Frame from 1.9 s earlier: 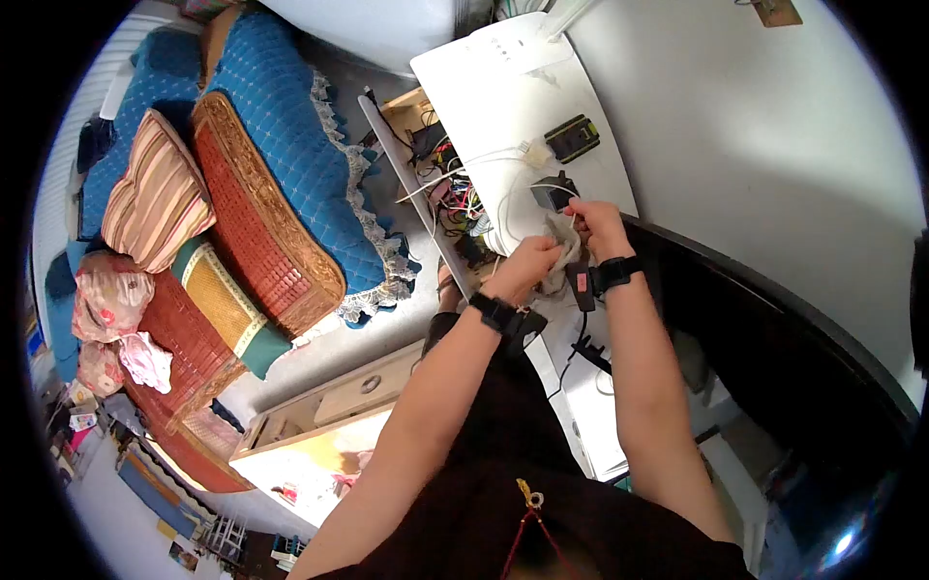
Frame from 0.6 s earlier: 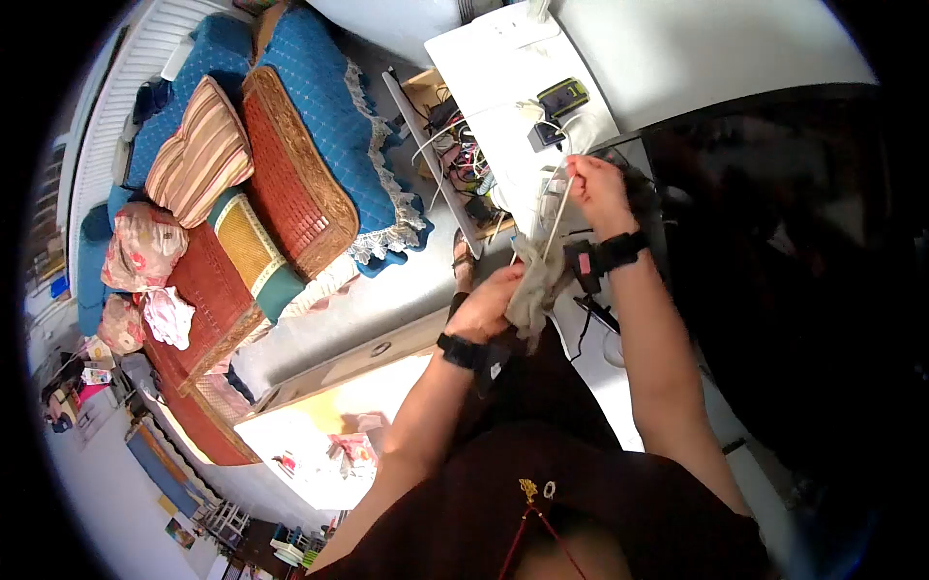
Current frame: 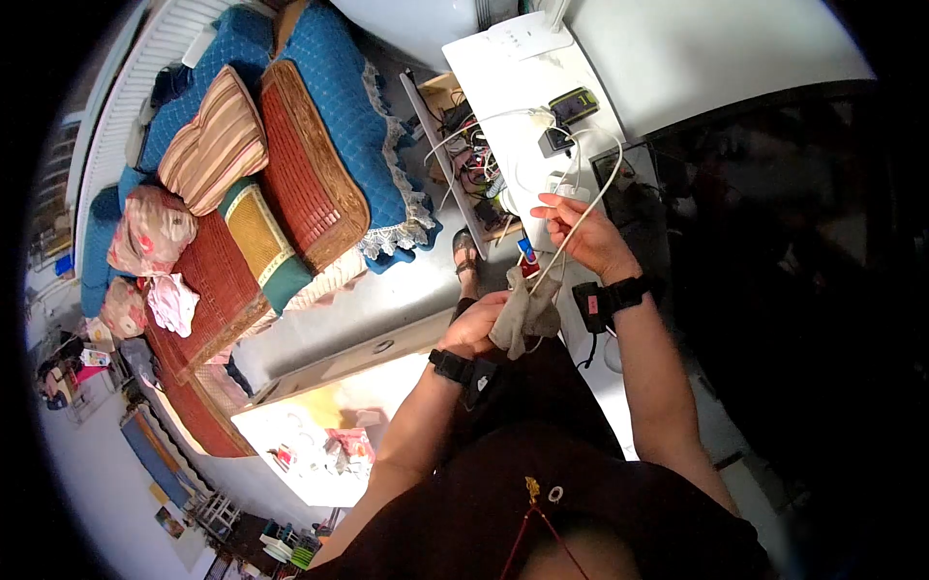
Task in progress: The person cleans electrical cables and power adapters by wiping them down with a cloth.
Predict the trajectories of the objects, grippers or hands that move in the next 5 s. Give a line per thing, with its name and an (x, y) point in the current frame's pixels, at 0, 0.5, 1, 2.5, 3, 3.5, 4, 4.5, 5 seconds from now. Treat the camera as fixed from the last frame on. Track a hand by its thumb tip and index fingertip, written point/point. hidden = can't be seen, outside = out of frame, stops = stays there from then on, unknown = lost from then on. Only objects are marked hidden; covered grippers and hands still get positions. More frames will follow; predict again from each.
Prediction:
grey cleaning cloth: (524, 313) (515, 315) (527, 238) (544, 217) (533, 282) (519, 214) (549, 227) (519, 296) (510, 207)
long white power cable: (588, 210) (564, 214) (551, 219) (560, 210) (567, 213) (553, 212) (567, 188) (579, 202) (555, 212)
left hand: (521, 302)/(534, 298) (508, 296)/(523, 289) (524, 242)/(534, 249) (546, 226)/(553, 234) (539, 277)/(540, 292) (510, 210)/(526, 221) (556, 228)/(560, 214) (522, 313)/(529, 282) (506, 204)/(517, 194)
right hand: (561, 203)/(541, 199) (558, 228)/(543, 223) (540, 235)/(535, 239) (554, 214)/(552, 218) (573, 188)/(572, 194) (550, 199)/(551, 207) (554, 189)/(554, 195) (581, 178)/(582, 191) (556, 195)/(557, 211)

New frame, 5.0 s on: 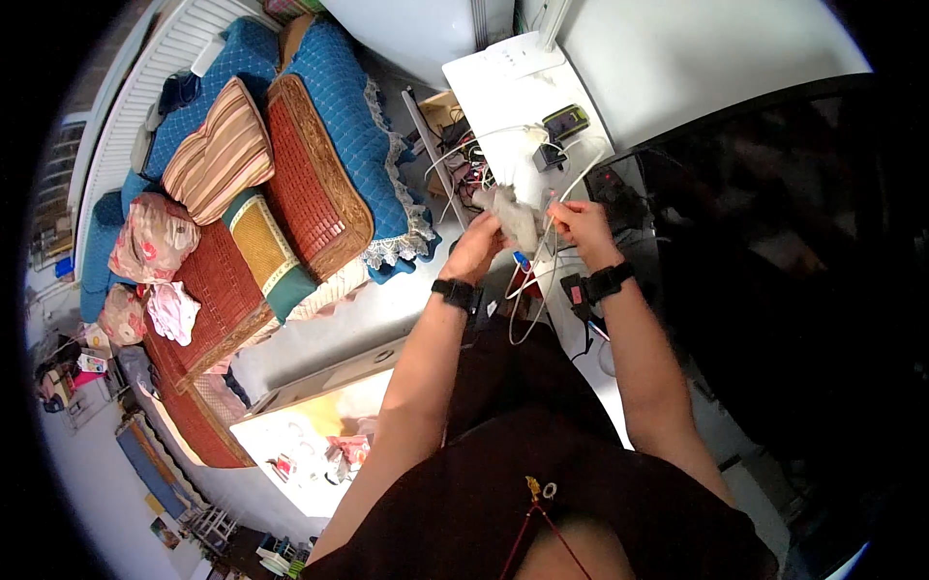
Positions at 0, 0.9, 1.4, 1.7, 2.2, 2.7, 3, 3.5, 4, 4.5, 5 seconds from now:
grey cleaning cloth: (509, 216) (549, 205) (520, 284) (492, 299) (517, 273) (507, 277) (505, 248) (532, 270) (514, 260) (544, 238) (518, 290)
long white power cable: (550, 220) (560, 189) (564, 207) (538, 203) (544, 217) (560, 212) (554, 217) (561, 203) (559, 210) (558, 202) (570, 206)
left hand: (506, 213)/(515, 204) (555, 197)/(559, 181) (528, 280)/(534, 261) (495, 288)/(502, 271) (520, 268)/(524, 246) (508, 279)/(513, 264) (495, 241)/(503, 227) (532, 274)/(538, 256) (521, 262)/(524, 248) (544, 243)/(551, 224) (516, 296)/(523, 276)
right hand: (550, 205)/(552, 219) (569, 169)/(565, 181) (579, 165)/(574, 168) (572, 172)/(562, 180) (553, 187)/(547, 200) (573, 173)/(570, 187) (554, 181)/(556, 196) (568, 160)/(568, 174) (562, 172)/(563, 185) (555, 176)/(554, 189) (578, 169)/(577, 178)

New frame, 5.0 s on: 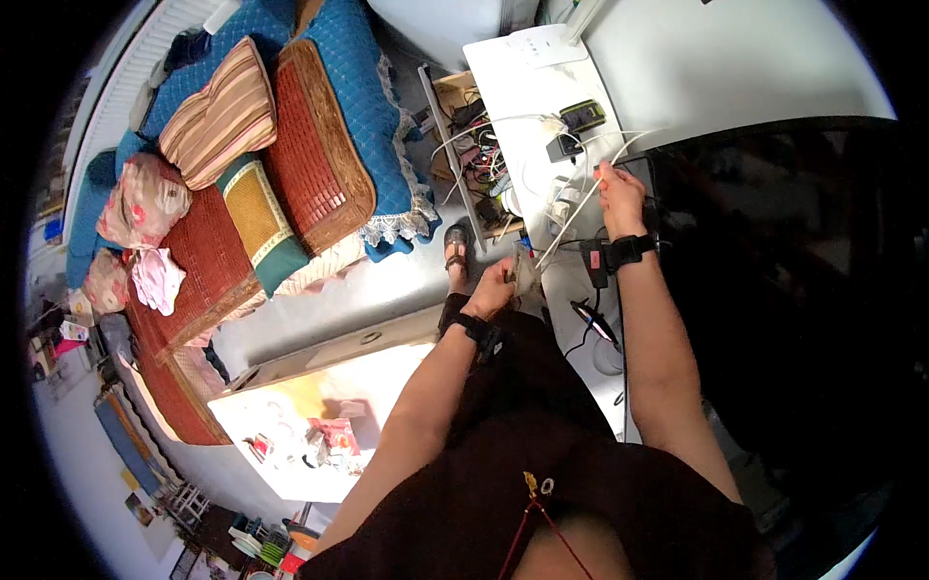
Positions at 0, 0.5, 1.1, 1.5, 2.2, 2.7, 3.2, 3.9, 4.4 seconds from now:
grey cleaning cloth: (525, 278) (552, 198) (550, 229) (565, 235) (540, 189) (550, 228) (549, 147) (534, 238) (551, 216)
long white power cable: (588, 199) (571, 185) (561, 196) (575, 196) (544, 205) (553, 221) (551, 203) (546, 224) (551, 237)
left hand: (523, 284)/(532, 265) (555, 208)/(559, 193) (556, 241)/(562, 226) (564, 229)/(573, 216) (533, 175)/(547, 178) (552, 226)/(561, 211) (549, 130)/(555, 134) (526, 221)/(543, 217) (548, 211)/(561, 200)
right hand: (600, 162)/(598, 172) (565, 179)/(564, 188) (567, 254)/(570, 277) (563, 281)/(558, 293) (564, 294)/(556, 302) (556, 299)/(556, 315) (565, 319)/(567, 332) (551, 278)/(544, 281) (555, 288)/(551, 292)

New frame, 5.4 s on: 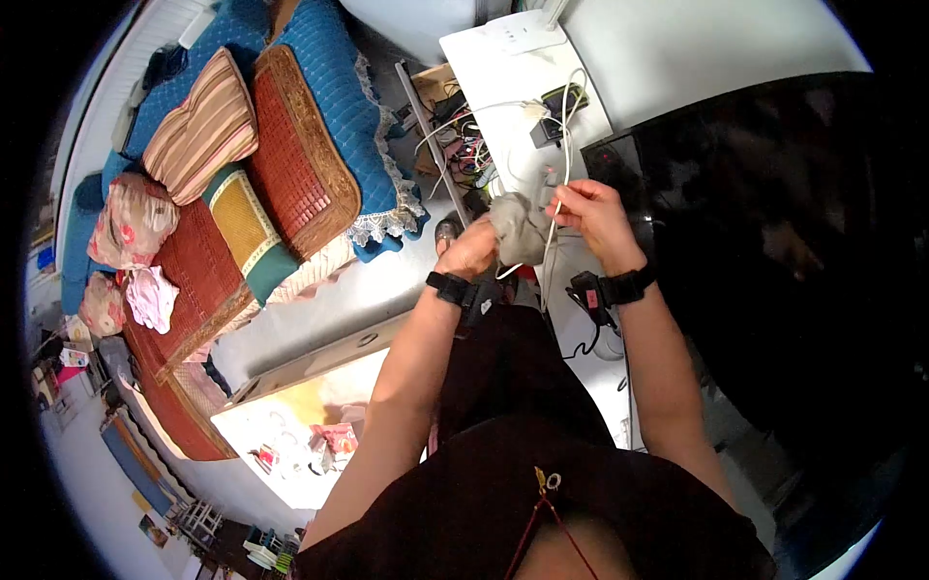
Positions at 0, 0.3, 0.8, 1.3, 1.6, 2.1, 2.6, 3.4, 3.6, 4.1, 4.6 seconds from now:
grey cleaning cloth: (517, 229) (533, 221) (517, 254) (555, 259) (482, 249) (576, 244) (554, 194) (566, 255) (585, 265) (551, 224) (524, 237)
long white power cable: (562, 196) (553, 171) (582, 163) (624, 187) (646, 220) (653, 227) (671, 217) (673, 212) (670, 205) (678, 211) (688, 189)
left hand: (514, 211)/(526, 205) (541, 219)/(552, 221) (511, 262)/(518, 257) (548, 268)/(551, 257) (478, 261)/(481, 255) (561, 267)/(571, 258) (550, 206)/(554, 204) (572, 263)/(590, 259) (582, 266)/(594, 256) (553, 223)/(563, 220) (529, 256)/(533, 253)
right hand: (561, 188)/(554, 193) (551, 162)/(550, 166) (589, 130)/(588, 135) (562, 243)/(553, 235) (598, 243)/(585, 252) (588, 268)/(572, 280) (606, 248)/(597, 274) (619, 248)/(606, 269) (603, 256)/(592, 276) (607, 259)/(598, 281) (630, 231)/(619, 256)

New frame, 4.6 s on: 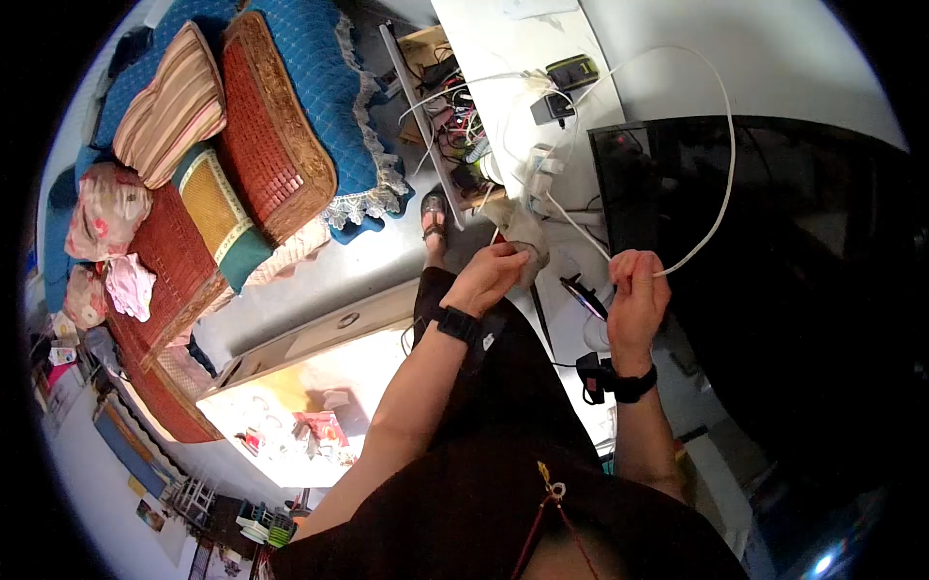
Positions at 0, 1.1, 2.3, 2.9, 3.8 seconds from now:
grey cleaning cloth: (520, 235) (552, 200) (546, 216) (536, 243) (562, 201)
long white power cable: (721, 215) (695, 205) (668, 205) (726, 209) (714, 198)
left hand: (524, 258)/(528, 253) (550, 214)/(550, 208) (557, 231)/(563, 226) (533, 232)/(548, 229) (567, 213)/(567, 203)
right hand: (648, 254)/(631, 280) (610, 277)/(596, 301) (599, 280)/(589, 304) (651, 253)/(637, 283) (625, 260)/(615, 286)

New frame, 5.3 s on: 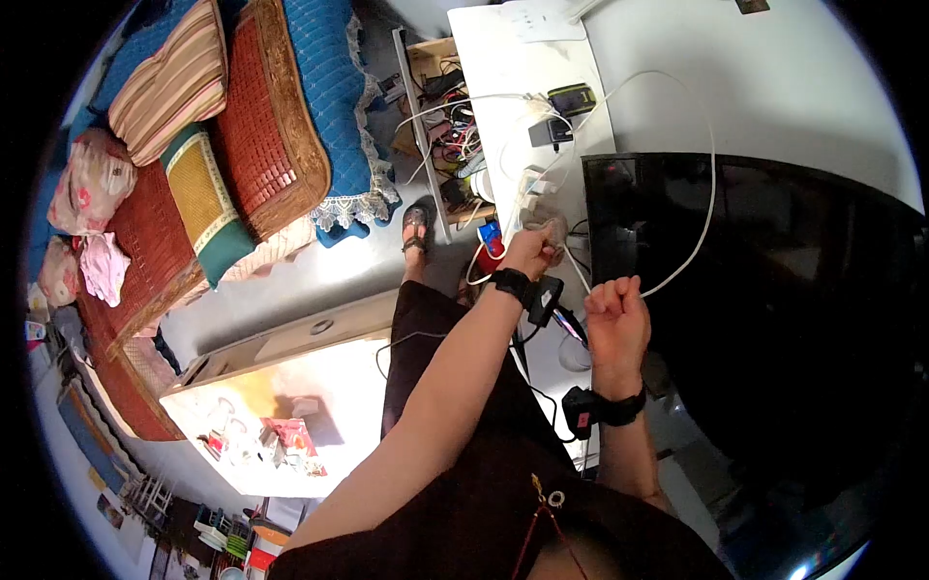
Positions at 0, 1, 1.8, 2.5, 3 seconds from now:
grey cleaning cloth: (544, 229) (569, 307) (536, 240) (596, 255) (609, 251)
long white power cable: (710, 215) (713, 218) (722, 236) (709, 238) (692, 212)
left hand: (552, 218)/(552, 225) (573, 308)/(588, 305) (534, 223)/(542, 233) (603, 284)/(597, 280) (613, 277)/(604, 260)
right hand: (639, 276)/(624, 294) (631, 284)/(622, 283) (637, 291)/(619, 293) (651, 284)/(639, 280) (657, 274)/(650, 277)

